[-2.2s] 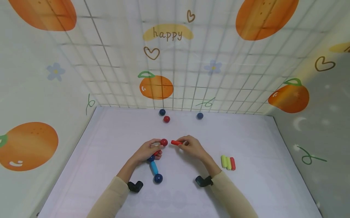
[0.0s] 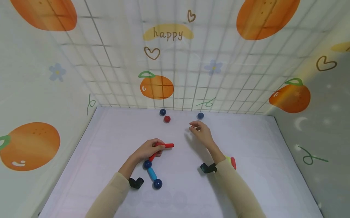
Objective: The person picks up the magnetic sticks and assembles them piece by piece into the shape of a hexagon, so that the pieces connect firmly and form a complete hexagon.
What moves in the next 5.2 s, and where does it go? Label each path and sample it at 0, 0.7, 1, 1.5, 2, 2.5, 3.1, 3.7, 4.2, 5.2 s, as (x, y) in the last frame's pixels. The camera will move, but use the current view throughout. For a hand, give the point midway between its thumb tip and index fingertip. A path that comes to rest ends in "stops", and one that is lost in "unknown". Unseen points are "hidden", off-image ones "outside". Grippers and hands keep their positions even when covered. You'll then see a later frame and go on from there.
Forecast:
dark blue magnetic ball: (201, 116) (201, 116) (201, 116) (201, 116) (201, 118) (198, 125) (192, 138) (182, 145) (177, 145) (172, 142)
right hand: (189, 126) (202, 115) (201, 115) (199, 116) (200, 118) (197, 125) (190, 138) (180, 145) (176, 145) (190, 148)

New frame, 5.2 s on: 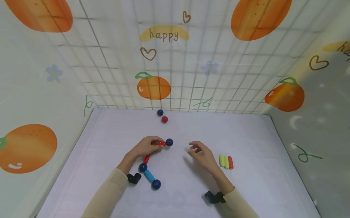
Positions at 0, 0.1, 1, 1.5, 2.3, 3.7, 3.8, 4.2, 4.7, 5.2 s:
red magnetic stick: (231, 162) (231, 162) (231, 162) (230, 162) (232, 160) (200, 147) (199, 147) (186, 145) (176, 145) (174, 145)
right hand: (188, 148) (191, 148) (226, 156) (231, 162) (232, 163) (201, 150) (199, 150) (187, 148) (177, 147) (175, 147)

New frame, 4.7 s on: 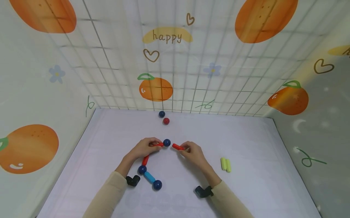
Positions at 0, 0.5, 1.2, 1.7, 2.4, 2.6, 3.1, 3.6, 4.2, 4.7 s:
magnetic stick-and-ball chain: (143, 170) (142, 170) (149, 181) (151, 185) stops
dark blue magnetic ball: (167, 143) (167, 143) (162, 146) stops
red magnetic stick: (178, 147) (176, 147) (172, 146) (171, 147) stops
red magnetic ball: (166, 121) (166, 121) (166, 121) (166, 121) (166, 121) (166, 121) (166, 121) (167, 121) (176, 123) (180, 131)
right hand: (179, 149) (177, 148) (173, 146) (172, 146) (173, 128) (172, 123) (167, 120) (166, 121) (175, 123) (179, 131)

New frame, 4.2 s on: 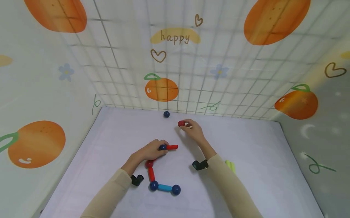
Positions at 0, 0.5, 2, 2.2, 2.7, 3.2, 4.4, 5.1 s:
red magnetic stick: (172, 147) (172, 147) (172, 149) (173, 149) (171, 148) (168, 150) (167, 149) (160, 148)
red magnetic ball: (181, 124) (185, 131) (182, 149) (182, 150) (180, 149) (177, 150) (176, 150) (169, 148)
right hand: (180, 124) (184, 132) (181, 150) (181, 149) (188, 151) (205, 154) (234, 167) (234, 169)

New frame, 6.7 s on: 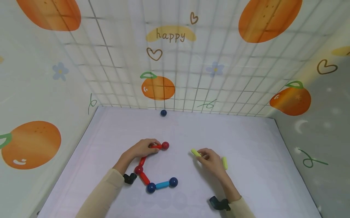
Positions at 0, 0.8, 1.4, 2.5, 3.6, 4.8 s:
red magnetic stick: (143, 161) (143, 161) (142, 162) hidden (138, 167) (138, 168)
lime green magnetic stick: (196, 153) (181, 150) (174, 149) (174, 149) (169, 149) (167, 149)
left hand: (159, 148) (159, 148) (159, 148) (171, 149) (165, 147) (164, 148)
right hand: (196, 155) (180, 151) (175, 151) (175, 150) (170, 120) (164, 113)

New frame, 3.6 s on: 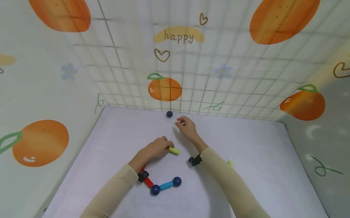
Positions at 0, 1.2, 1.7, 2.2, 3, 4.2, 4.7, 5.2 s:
dark blue magnetic ball: (170, 114) (170, 114) (176, 119) (183, 133) (187, 154) (181, 159) stops
right hand: (176, 121) (170, 114) (175, 118) (182, 133) (186, 154) (186, 158) (206, 159) (222, 161)

